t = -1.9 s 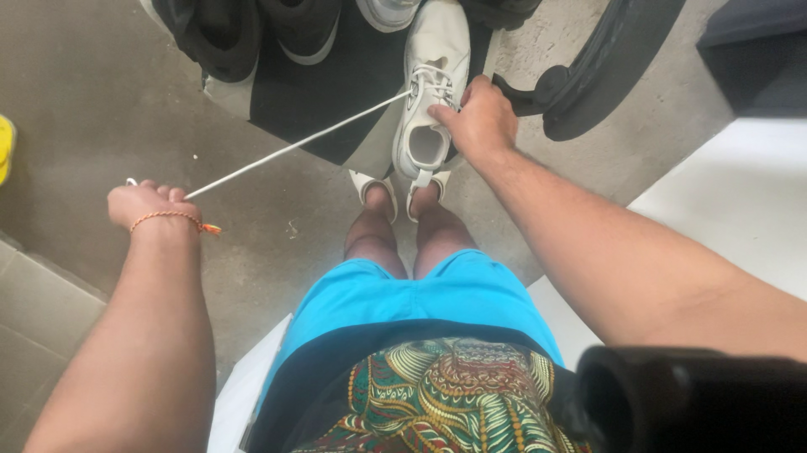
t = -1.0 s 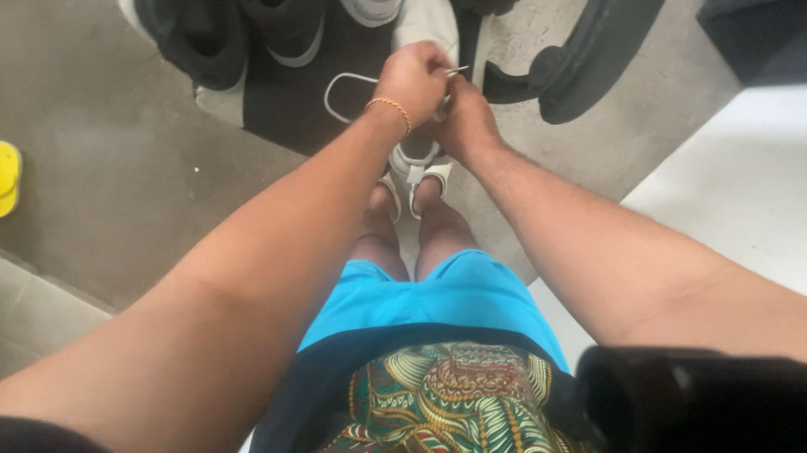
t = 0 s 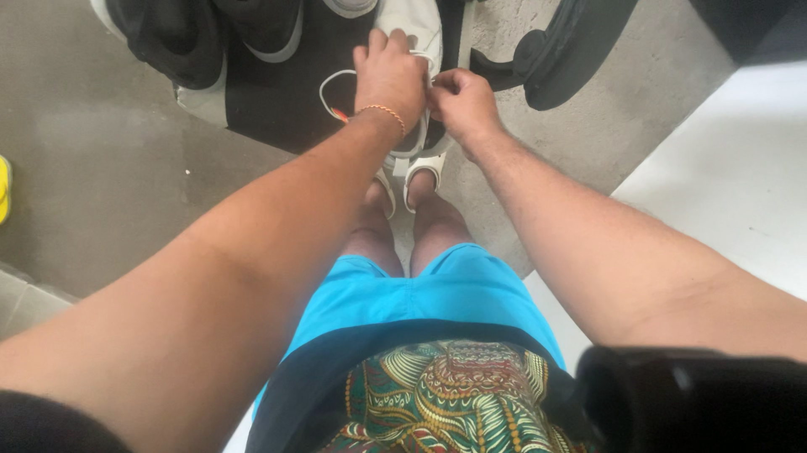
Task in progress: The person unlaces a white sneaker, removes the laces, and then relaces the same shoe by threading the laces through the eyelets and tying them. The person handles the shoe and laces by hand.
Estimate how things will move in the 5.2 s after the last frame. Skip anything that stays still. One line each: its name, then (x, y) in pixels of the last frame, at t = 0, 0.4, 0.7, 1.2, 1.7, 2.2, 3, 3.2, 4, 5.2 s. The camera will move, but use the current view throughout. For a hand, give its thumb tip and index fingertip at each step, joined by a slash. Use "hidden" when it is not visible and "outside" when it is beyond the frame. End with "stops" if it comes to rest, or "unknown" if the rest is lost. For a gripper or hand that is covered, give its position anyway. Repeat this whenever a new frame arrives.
white sneaker: (410, 69) (415, 69) (397, 65) (402, 76) (402, 76) (399, 72) (399, 75) (394, 75) (405, 79) (397, 77)
white shoelace: (330, 78) (445, 74) (480, 95) (520, 125) (513, 76) (442, 84) (412, 76) (382, 57) (341, 98) (407, 68)
left hand: (420, 86)/(421, 78) (427, 89)/(430, 53) (449, 96)/(456, 78) (514, 134)/(534, 108) (464, 137)/(478, 79) (382, 90)/(371, 70) (368, 80)/(371, 67) (368, 78)/(372, 65) (233, 154)/(234, 151) (392, 88)/(398, 63)
right hand: (437, 88)/(433, 84) (466, 65)/(463, 66) (571, 39)/(561, 50) outside/(581, 4) outside (489, 47)/(490, 47) (417, 71)/(419, 70) (393, 67)/(394, 66) (444, 87)/(442, 66) (421, 81)/(426, 76)

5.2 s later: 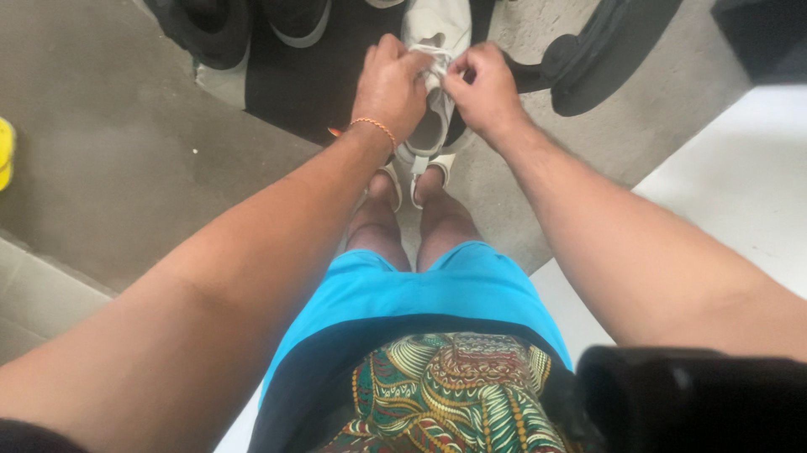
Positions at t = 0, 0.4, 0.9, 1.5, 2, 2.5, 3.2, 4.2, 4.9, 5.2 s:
white sneaker: (432, 73) (446, 65) (446, 65) (446, 65) (441, 73) (440, 78) (433, 80) (450, 77) (434, 70) (439, 75)
white shoelace: (436, 65) (439, 72) (479, 59) (495, 51) (450, 67) (433, 64) (411, 76) (447, 73) (501, 64) (455, 92)
left hand: (420, 84)/(429, 60) (473, 130)/(476, 102) (517, 120)/(513, 81) (482, 109)/(478, 67) (435, 96)/(422, 101) (426, 79)/(416, 63) (381, 81)/(389, 74) (407, 112)/(412, 104) (414, 87)/(403, 78) (403, 83)/(404, 77)
right hand: (446, 80)/(452, 76) (472, 94)/(472, 74) (500, 32)/(510, 54) (533, 9)/(510, 19) (473, 71)/(487, 38) (447, 70)/(446, 67) (431, 84)/(437, 63) (475, 114)/(479, 112) (590, 8)/outside (472, 42)/(469, 51)

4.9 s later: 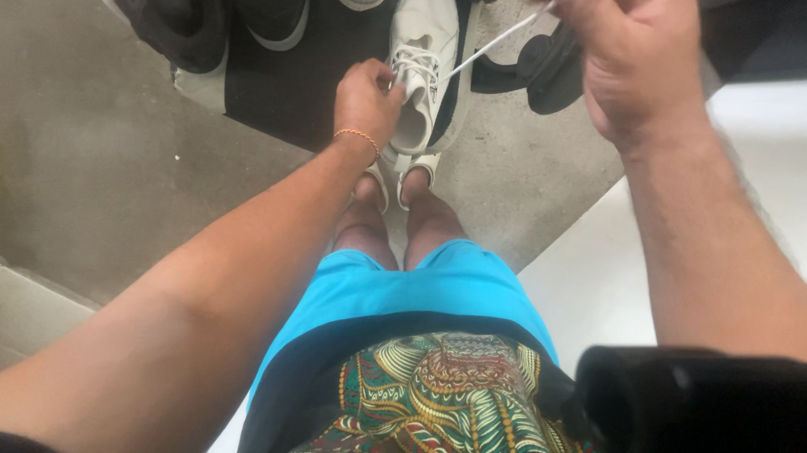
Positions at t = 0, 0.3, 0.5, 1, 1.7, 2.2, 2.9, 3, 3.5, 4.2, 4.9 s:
white sneaker: (419, 70) (425, 75) (420, 79) (422, 81) (423, 80) (412, 78) (418, 79) (418, 79) (418, 79) (418, 79) (423, 87)
white shoelace: (473, 58) (438, 90) (406, 59) (404, 66) (373, 93) (403, 67) (384, 73) (388, 67) (362, 64) (423, 68) (437, 73)
left hand: (400, 87)/(389, 79) (390, 84)/(391, 78) (390, 85)/(391, 76) (395, 85)/(399, 80) (260, 175)/(256, 178) (386, 81)/(383, 77) (375, 41)/(380, 27) (360, 25)/(363, 13) (429, 69)/(442, 20) (424, 46)/(424, 41) (416, 68)/(417, 68)
right hand: (553, 1)/outside (452, 41)/(450, 49) (417, 67)/(419, 65) (407, 78)/(410, 79) (456, 69)/(454, 57) (424, 98)/(425, 96) (383, 102)/(379, 102) (405, 102)/(403, 110) (434, 64)/(438, 73) (436, 71)/(434, 65) (442, 107)/(456, 85)

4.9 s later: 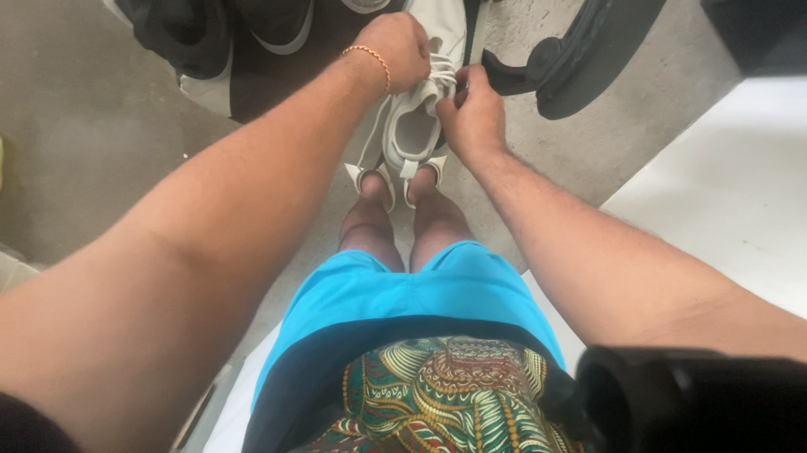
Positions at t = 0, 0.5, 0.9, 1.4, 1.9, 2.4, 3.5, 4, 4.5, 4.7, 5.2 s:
white sneaker: (425, 86) (428, 85) (435, 83) (436, 84) (434, 83) (437, 86) (428, 76) (457, 110) (515, 247) (524, 308) (552, 379)
white shoelace: (439, 69) (446, 87) (454, 72) (458, 81) (457, 77) (457, 76) (453, 114) (453, 103) (488, 235) (510, 305) (528, 421)
white sneaker: (366, 5) (366, 5) (366, 5) (366, 5) (366, 5) (366, 5) (366, 5) (397, 140) (434, 303) (473, 377) outside
left hand: (417, 63)/(418, 63) (440, 74)/(442, 75) (441, 40)/(441, 43) (453, 68)/(451, 64) (448, 67)/(448, 64) (441, 68)/(442, 62) (386, 81)/(387, 52) unknown
right hand: (444, 104)/(458, 81) (449, 102)/(449, 100) (453, 99)/(451, 99) (453, 100)/(451, 100) (453, 102)/(462, 84) (454, 105)/(460, 66) (509, 202)/(512, 198) (423, 194)/(434, 183) (537, 267)/(528, 234) (535, 329)/(529, 289) (554, 413)/(522, 364)

